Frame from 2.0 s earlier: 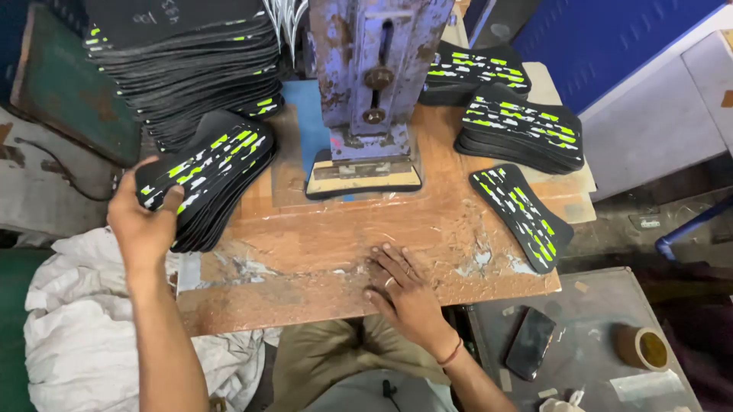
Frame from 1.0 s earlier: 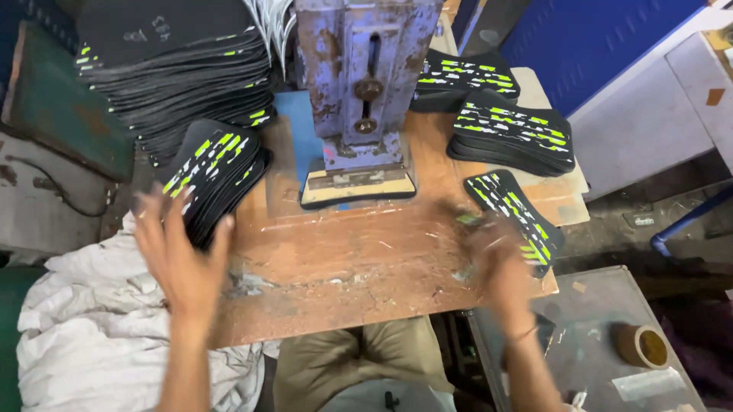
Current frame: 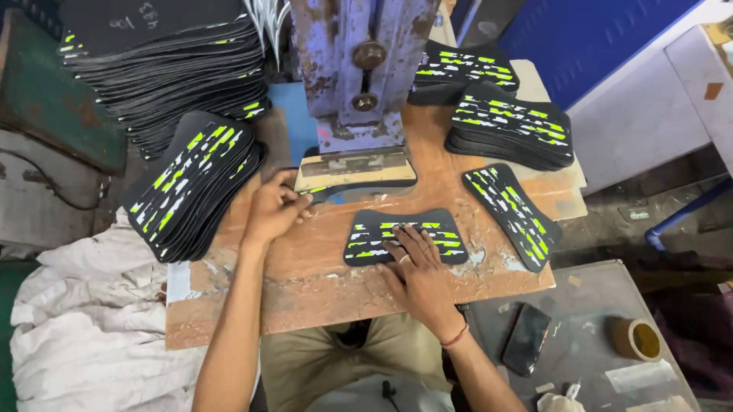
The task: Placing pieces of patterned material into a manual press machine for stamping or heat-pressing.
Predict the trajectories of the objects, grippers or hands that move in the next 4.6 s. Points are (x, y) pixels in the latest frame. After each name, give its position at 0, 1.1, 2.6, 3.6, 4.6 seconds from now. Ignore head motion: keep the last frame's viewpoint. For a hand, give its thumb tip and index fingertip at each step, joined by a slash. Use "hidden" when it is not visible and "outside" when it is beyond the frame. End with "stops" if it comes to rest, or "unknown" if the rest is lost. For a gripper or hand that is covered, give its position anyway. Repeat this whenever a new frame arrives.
black piece with neon pattern: (356, 183) (283, 275) (172, 172) stops
black piece with neon pattern: (404, 238) (321, 186) (327, 187) (346, 179) (293, 282)
black piece with neon pattern: (512, 215) (512, 215) (496, 198) (392, 238) (355, 189)
left hand: (311, 197)/(303, 173) (253, 286)/(254, 286) (335, 316)/(323, 263) (298, 195)/(285, 168) (255, 293)/(249, 299)
right hand: (380, 269)/(387, 243) (302, 232)/(308, 192) (483, 205)/(489, 196) (366, 267)/(371, 244) (311, 238)/(315, 197)

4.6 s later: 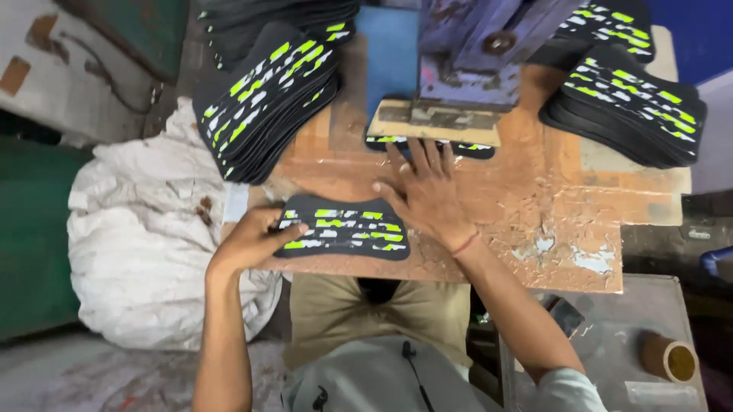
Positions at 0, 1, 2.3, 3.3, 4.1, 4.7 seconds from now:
black piece with neon pattern: (340, 228) (239, 67) (239, 85) (239, 85) hidden hidden
black piece with neon pattern: (431, 144) (431, 140) (422, 137) (325, 215) (225, 66) (252, 74)
black piece with neon pattern: (633, 97) (644, 98) (474, 206) (422, 135) stops
black piece with neon pattern: hidden hidden (617, 83) (617, 83) (619, 92) (478, 198)
left hand: (304, 231)/(296, 235) (217, 95)/(193, 52) (373, 149)/(372, 125) (290, 220)/(287, 221) (192, 99)/(160, 85) (248, 126)/(224, 99)
right hand: (378, 188)/(391, 144) (605, 122)/(641, 92) (429, 241)/(444, 207) (400, 226)/(408, 183) (594, 118)/(623, 92) (468, 223)/(485, 190)

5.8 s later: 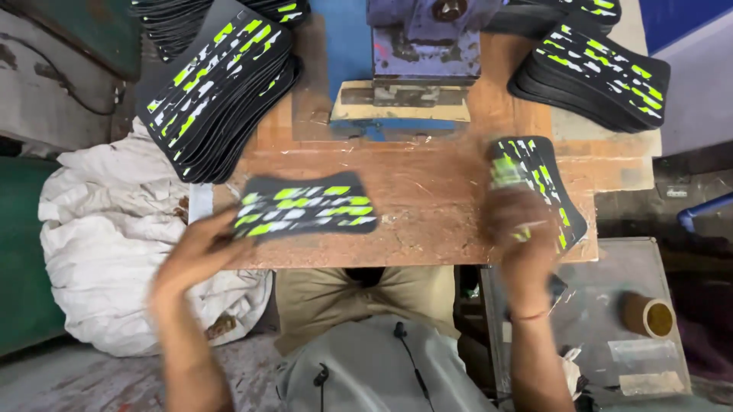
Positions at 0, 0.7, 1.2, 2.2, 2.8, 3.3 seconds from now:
black piece with neon pattern: (305, 206) (281, 205) (278, 207) (170, 58) stops
black piece with neon pattern: (510, 192) (384, 119) (375, 126) (375, 126) (375, 126) (404, 93)
black piece with neon pattern: (541, 189) (541, 189) (541, 189) (541, 189) (470, 192) (460, 179)
left hand: (252, 243)/(255, 215) (248, 215)/(251, 215) (246, 218)/(247, 216) (128, 102)/(54, 67) (291, 177)/(278, 157) (348, 108)/(335, 81)
right hand: (532, 199)/(524, 197) (351, 162)/(364, 114) (361, 212)/(365, 167) (410, 226)/(414, 198) (430, 206)/(434, 178) (420, 196)/(434, 171)

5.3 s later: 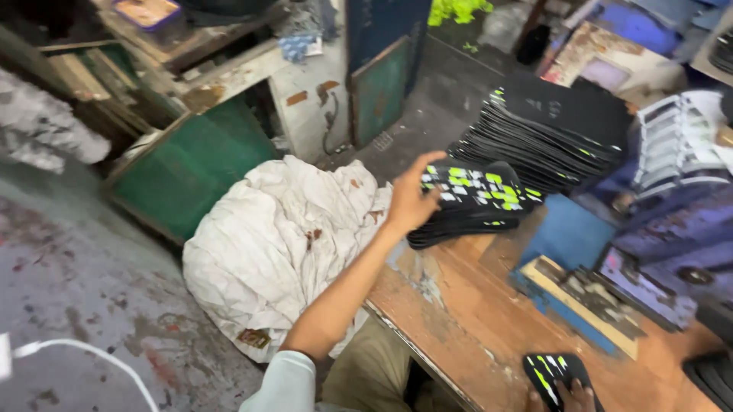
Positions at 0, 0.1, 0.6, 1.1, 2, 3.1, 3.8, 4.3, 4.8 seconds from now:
black piece with neon pattern: (472, 187) (473, 185) (480, 195) (486, 202) stops
black piece with neon pattern: hidden (566, 410) (578, 403) (597, 318) (580, 321) (580, 321) (568, 306) (443, 308) (437, 322)
black piece with neon pattern: outside outside outside outside outside outside (562, 385) (614, 383) (551, 314)
left hand: (442, 188)/(440, 151) (438, 186)/(436, 155) (443, 230)/(454, 167) (448, 227)/(458, 166) (454, 307)/(458, 289) (453, 306)/(456, 286) (506, 276)/(503, 245) (393, 303)/(397, 294) (406, 307)/(399, 303)

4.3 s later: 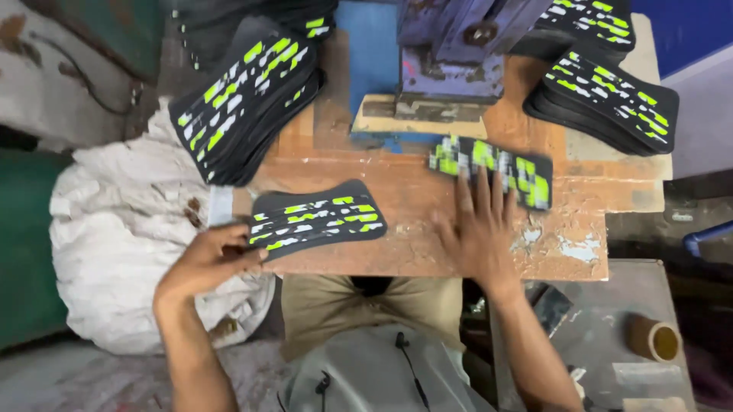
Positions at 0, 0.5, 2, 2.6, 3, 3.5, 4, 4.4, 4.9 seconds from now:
black piece with neon pattern: (316, 220) (324, 232) (236, 84) (236, 84) (236, 84) (236, 84) (236, 84) hidden hidden
black piece with neon pattern: (490, 172) (412, 149) (420, 144) (421, 138) (298, 230) (313, 237) (311, 235) (181, 66) (252, 80)
black piece with neon pattern: hidden hidden (462, 219) (454, 214) (430, 194) (417, 140) (418, 137) (414, 140) (425, 134)
left hand: (273, 247)/(276, 231) (290, 239)/(286, 237) (333, 202)/(327, 182) (370, 139)/(364, 112) (255, 254)/(258, 237) (279, 237)/(278, 238) (278, 238)/(276, 234) (168, 109)/(139, 85) (221, 112)/(148, 57)
right hand: (433, 222)/(460, 177) (371, 195)/(382, 153) (425, 248)/(433, 220) (419, 246)/(431, 216) (387, 268)/(401, 213) (381, 182)/(385, 133) (365, 188)/(381, 141) (377, 198)/(388, 158) (367, 181)/(379, 137)

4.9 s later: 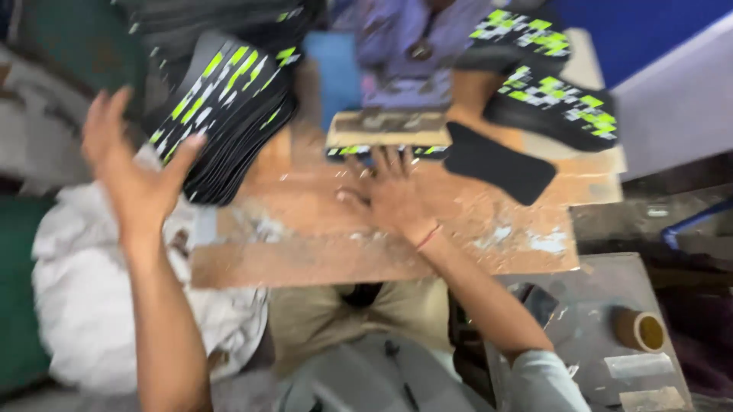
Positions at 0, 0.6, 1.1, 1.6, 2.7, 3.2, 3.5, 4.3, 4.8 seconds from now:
black piece with neon pattern: (387, 150) (378, 156) (378, 156) (378, 156) (378, 156) (378, 156) (378, 156) (318, 222) (299, 251)
black piece with neon pattern: hidden hidden hidden (502, 195) (536, 159) (416, 228) stops
black piece with neon pattern: (498, 162) (498, 162) (499, 157) hidden (501, 201) stops
left hand: (197, 146)/(127, 101) (234, 160)/(181, 95) (232, 160)/(182, 99) (239, 168)/(193, 109) (247, 165)/(198, 110) (302, 218)/(286, 195) (293, 206)/(276, 183) (276, 258)/(270, 227) (250, 288)/(238, 251)
right hand: (340, 199)/(346, 157) (396, 208)/(405, 189) (495, 186)/(524, 162) (482, 213)/(507, 189) (521, 186)/(522, 184) (393, 255)/(401, 228) (393, 250)/(403, 224) stops

